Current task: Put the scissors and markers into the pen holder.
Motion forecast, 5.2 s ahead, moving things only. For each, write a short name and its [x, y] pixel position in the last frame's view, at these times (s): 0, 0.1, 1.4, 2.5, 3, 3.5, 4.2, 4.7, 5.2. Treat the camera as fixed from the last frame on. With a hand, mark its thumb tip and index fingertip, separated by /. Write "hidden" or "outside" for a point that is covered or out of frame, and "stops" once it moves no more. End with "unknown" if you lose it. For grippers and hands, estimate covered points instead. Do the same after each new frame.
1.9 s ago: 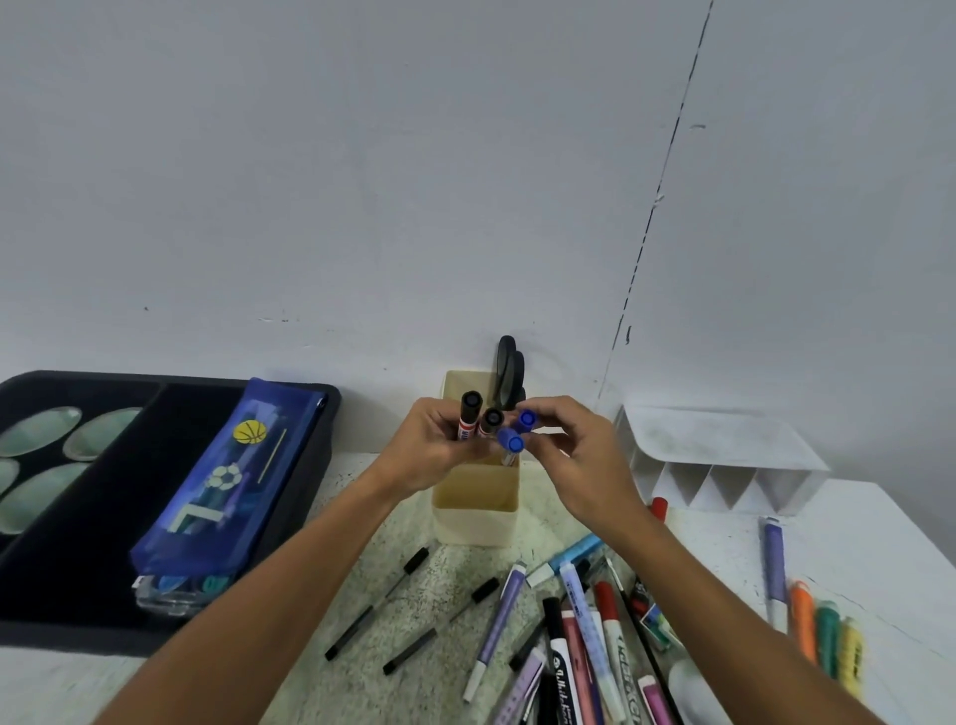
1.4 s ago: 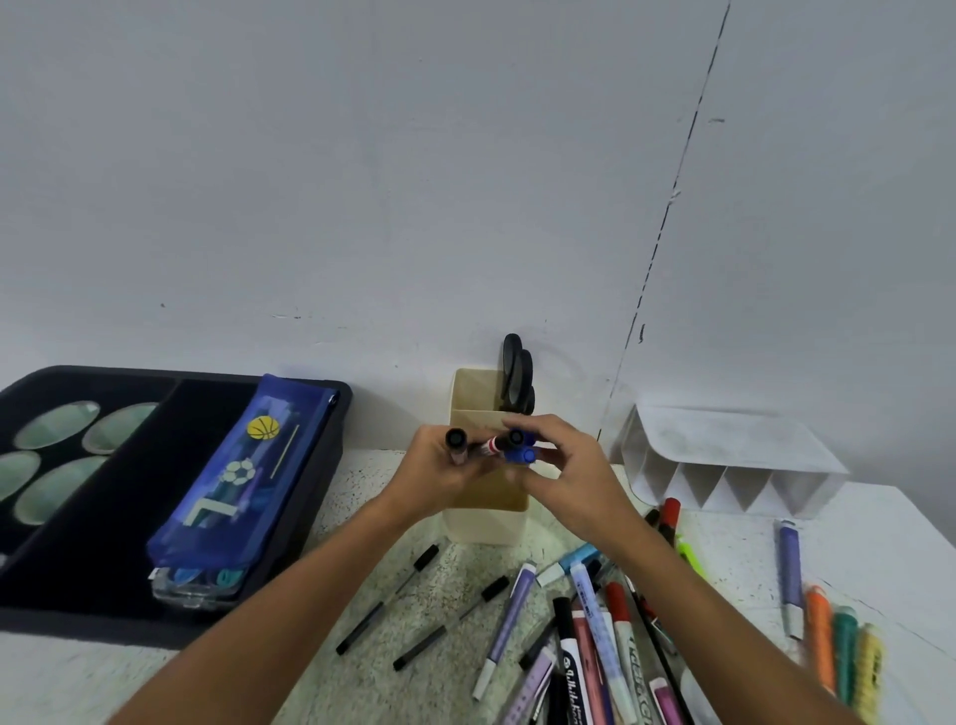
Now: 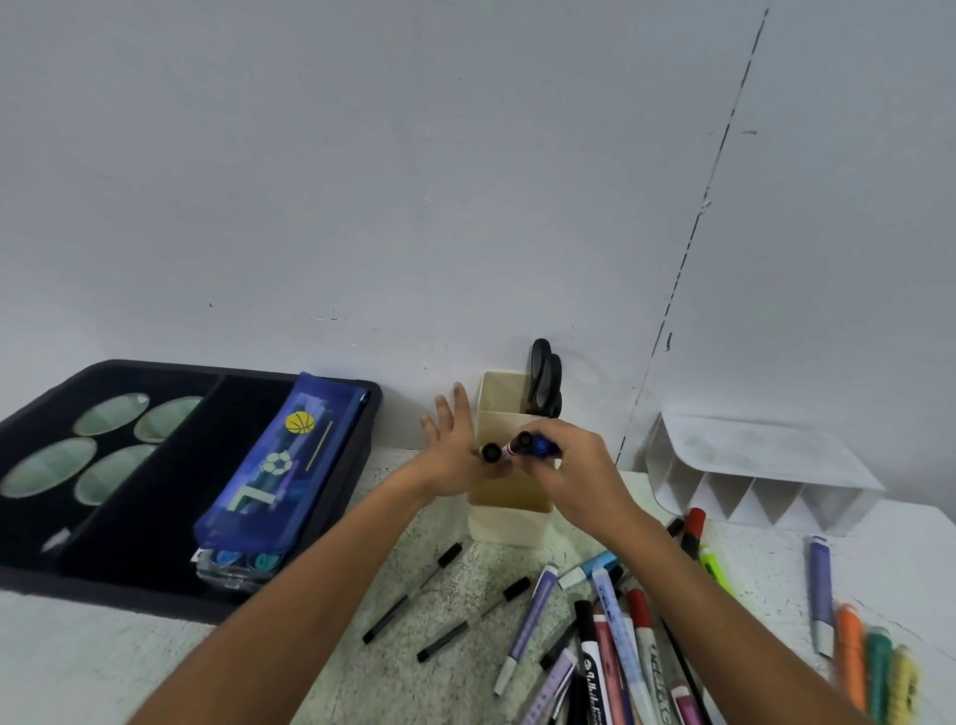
black and grey scissors: hidden hidden hidden [474, 392] [474, 392] [493, 373] [529, 374] [534, 390] [502, 390]
large black scissors: [538, 375] [538, 375] [538, 375] [538, 375] [538, 375] [523, 394] [536, 365] [564, 374] [545, 364]
left hand: [517, 464]/[455, 383] [515, 468]/[448, 388] [494, 455]/[500, 426] [486, 508]/[482, 454] [479, 505]/[471, 444] [522, 358]/[499, 368] [555, 398]/[544, 340] [550, 398]/[541, 365] [490, 394]/[482, 381]
right hand: [516, 456]/[510, 443] [513, 452]/[507, 443] [506, 462]/[509, 433] [536, 501]/[538, 453] [536, 496]/[548, 452] [555, 408]/[554, 380] [548, 400]/[545, 408] [572, 383]/[559, 387] [540, 355]/[556, 363]

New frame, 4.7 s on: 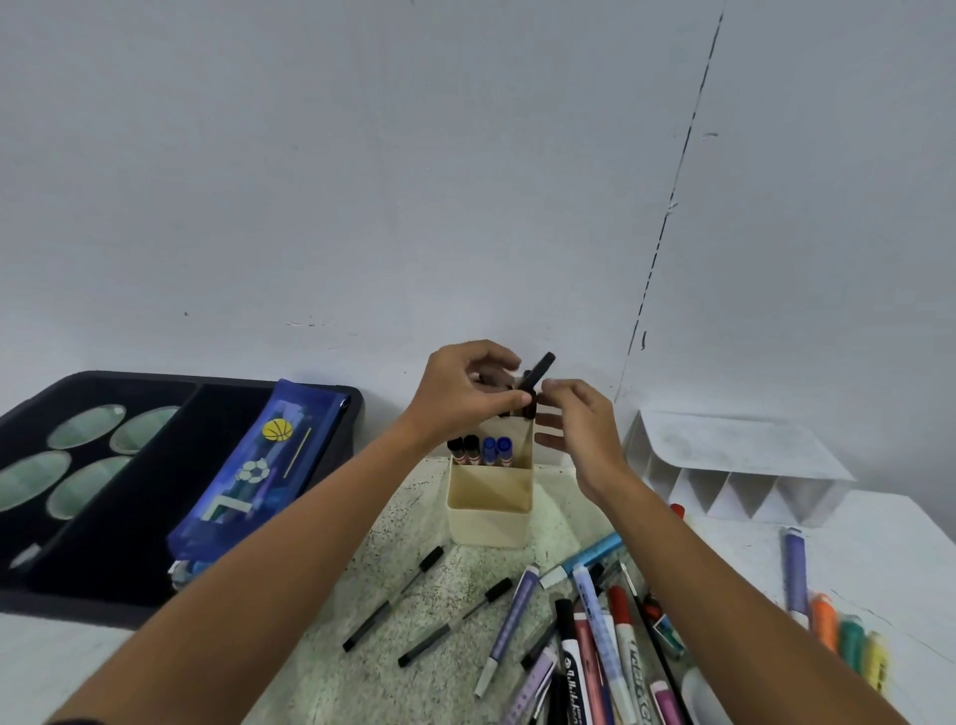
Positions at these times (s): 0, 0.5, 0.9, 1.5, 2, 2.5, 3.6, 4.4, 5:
black and grey scissors: [511, 392] [481, 392] [489, 389] [492, 388] [492, 358] [484, 355] [536, 306] [582, 347] [557, 351]
large black scissors: [535, 375] [517, 365] [520, 365] [527, 366] [520, 368] [516, 365] [524, 379] [505, 376] [498, 376]
left hand: [527, 399]/[518, 367] [470, 396]/[461, 383] [475, 387]/[464, 383] [466, 389]/[460, 391] [488, 358]/[484, 353] [476, 349]/[476, 347] [467, 314]/[477, 311] [516, 399]/[516, 340] [507, 399]/[510, 338]
right hand: [549, 384]/[537, 388] [515, 356]/[532, 364] [512, 360]/[517, 381] [525, 368]/[524, 383] [519, 374]/[515, 382] [514, 372]/[508, 374] [535, 309]/[560, 262] [590, 363]/[605, 307] [559, 369]/[572, 310]

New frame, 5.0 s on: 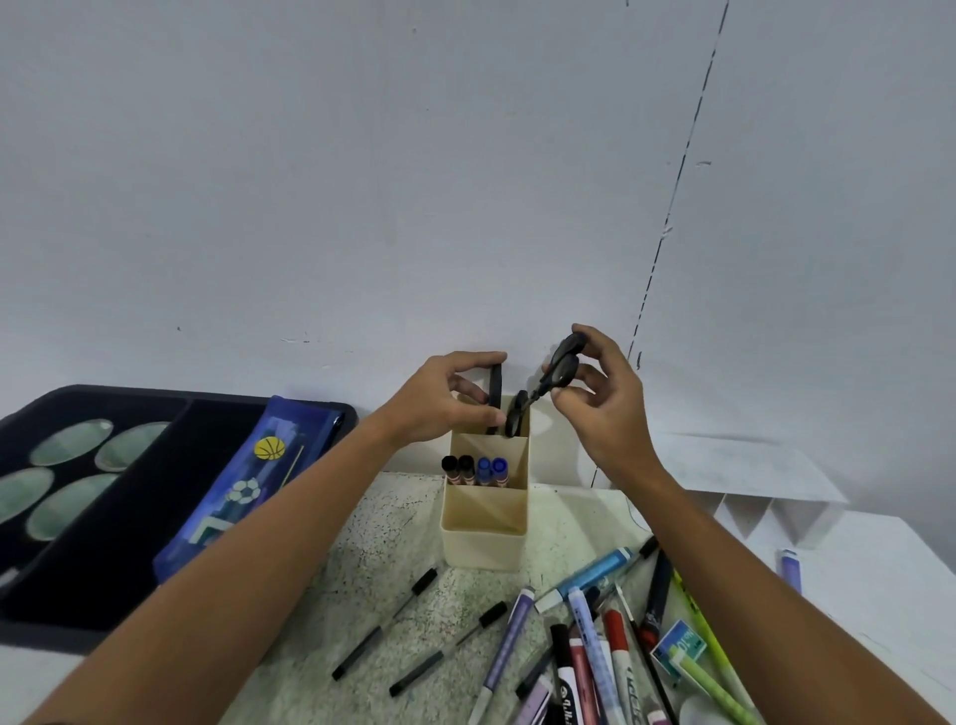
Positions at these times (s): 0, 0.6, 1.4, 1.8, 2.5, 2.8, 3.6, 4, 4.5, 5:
black and grey scissors: [554, 372] [520, 380] [520, 406] [529, 396] stops
large black scissors: [494, 396] [492, 394] [503, 395] [522, 399] stops
black-capped marker with orange print: hidden hidden hidden hidden outside outside outside outside outside [474, 701]
black and white marker: [568, 677] [568, 677] [568, 677] [568, 677] [568, 677] [568, 677] [568, 677] [568, 677] [568, 677] [544, 695]
left hand: [504, 419]/[506, 358] [496, 420]/[500, 359] [511, 422]/[512, 358] [534, 418]/[533, 358] [477, 546]/[449, 479] [456, 569]/[445, 540] outside/[486, 676] outside/[480, 708] outside [480, 704]/[496, 678]
right hand: [556, 390]/[569, 331] [512, 400]/[523, 342] [510, 426]/[517, 386] [523, 450]/[529, 410] [502, 547]/[515, 494] [532, 580]/[531, 528] [582, 683]/[585, 637] [584, 692]/[574, 672] [537, 670]/[566, 655] [539, 677]/[540, 693]

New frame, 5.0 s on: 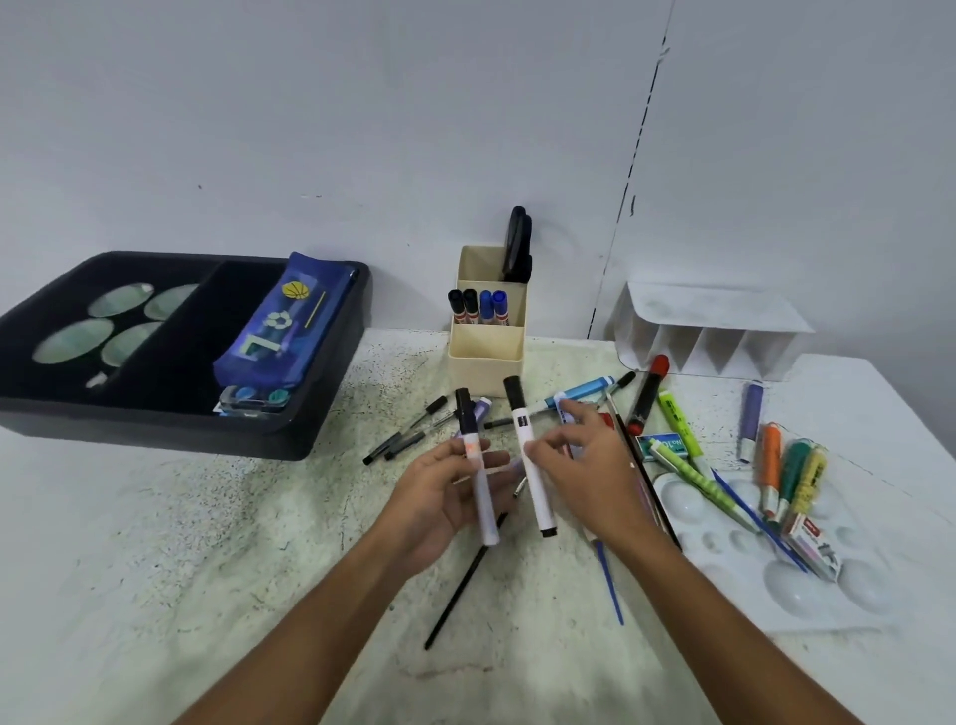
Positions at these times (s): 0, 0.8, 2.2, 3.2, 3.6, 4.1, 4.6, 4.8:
black-capped marker with orange print: [476, 468] [474, 473] [555, 437] [525, 438] [448, 456] [397, 450] [448, 449] [487, 449]
black and white marker: [530, 456] [491, 472] [573, 436] [540, 433] [462, 453] [411, 448] [463, 447] [501, 448]
red-capped black marker: [647, 395] [647, 395] [652, 389] [559, 425] [478, 448] [426, 444] [479, 444] [516, 448]
pale lavender-blue highlighter: [566, 419] [566, 419] [566, 419] [536, 418] [526, 418] [526, 409] [515, 431] [516, 433]
left hand: [480, 462]/[494, 449] [497, 450]/[506, 446] [581, 407]/[598, 417] [561, 416]/[570, 419] [480, 439]/[490, 431] [429, 430]/[444, 432] [481, 427]/[503, 424] [519, 431]/[535, 425]
right hand: [527, 446]/[528, 456] [574, 453]/[586, 443] [647, 376]/[662, 396] [555, 440]/[566, 460] [525, 437]/[537, 431] [529, 427]/[523, 416] [543, 426]/[523, 415] [609, 413]/[591, 401]

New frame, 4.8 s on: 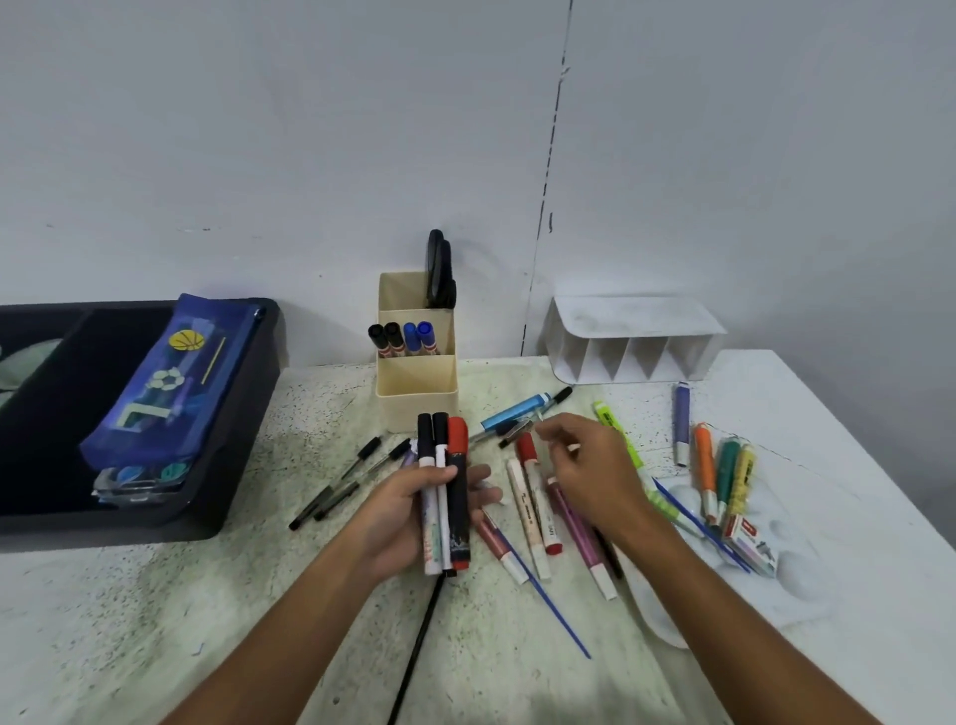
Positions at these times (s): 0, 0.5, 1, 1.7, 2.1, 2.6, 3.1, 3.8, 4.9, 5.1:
black-capped marker with orange print: [429, 495] [418, 495] [390, 474] [356, 401] [371, 402] [294, 410] [314, 409] [345, 407] [422, 296] [453, 263]
black and white marker: [444, 493] [433, 494] [408, 471] [375, 400] [391, 406] [314, 403] [335, 404] [431, 250] [403, 304] [403, 304]
red-capped black marker: [459, 493] [450, 493] [426, 468] [393, 396] [408, 403] [387, 256] [370, 315] stops
red-capped white marker: [539, 495] [541, 497] [506, 417] [445, 331] [445, 335] stops
left hand: [460, 474]/[477, 461] [453, 476]/[466, 463] [422, 450]/[439, 446] [386, 375]/[403, 372] [406, 383]/[426, 378] [316, 377]/[333, 371] [341, 373]/[360, 366] [375, 383]/[389, 372] [377, 296]/[351, 247] [381, 300]/[385, 268]
right hand: [550, 439]/[531, 428] [513, 433]/[543, 441] [501, 370]/[505, 371] [443, 333]/[436, 316] [395, 347]/[396, 352] [396, 245]/[394, 221] [361, 303]/[373, 296] [446, 234]/[445, 218] [456, 255]/[469, 233] [481, 238]/[494, 219]

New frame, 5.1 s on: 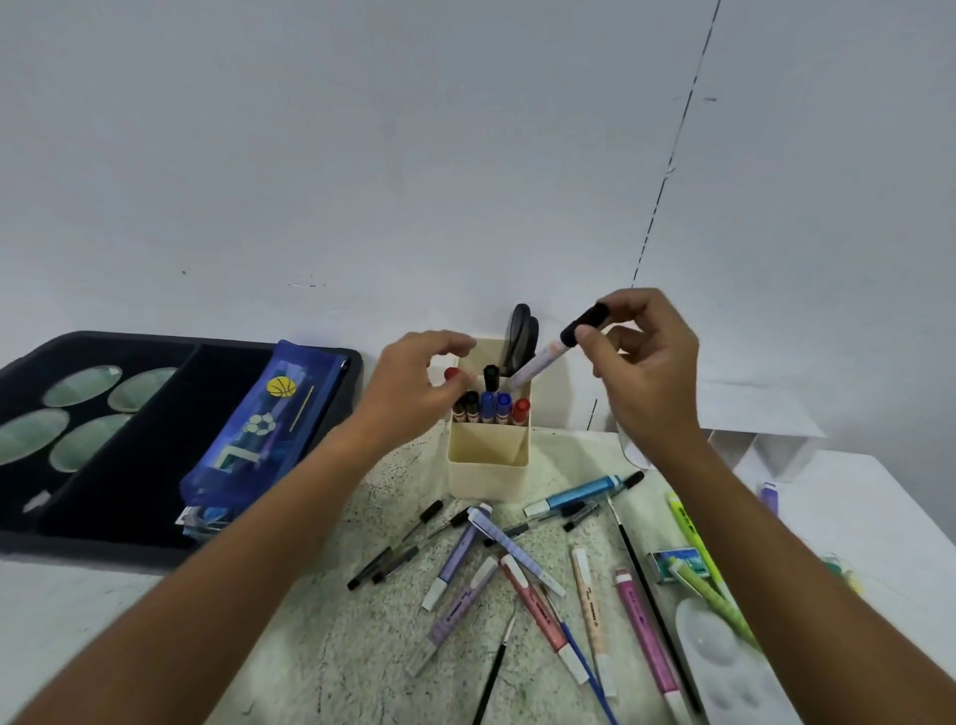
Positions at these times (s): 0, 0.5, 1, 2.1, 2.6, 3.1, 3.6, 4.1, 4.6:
black-capped marker with orange print: [553, 351] [507, 376] [501, 382] stops
black paintbrush: [494, 670] [494, 670] [494, 670] [494, 670] [494, 670] [480, 639] [526, 627] [514, 602] [550, 617]
blue paintbrush: [587, 668] [587, 668] [587, 668] [587, 668] [587, 668] [587, 668] [587, 668] [574, 597] [578, 613]
left hand: [468, 370]/[475, 340] [478, 373]/[496, 355] [474, 392]/[480, 361] [438, 569]/[437, 509] [485, 637]/[484, 589] [499, 617]/[500, 612] [547, 607]/[550, 574] [537, 583]/[546, 573] [573, 591]/[584, 582]
right hand: [581, 328]/[599, 313] [514, 383]/[507, 361] [507, 383]/[502, 382] [519, 564]/[503, 525] [559, 581]/[543, 561] [553, 577]/[542, 558] [585, 513]/[588, 502] [578, 590]/[582, 591] [574, 542]/[569, 556]

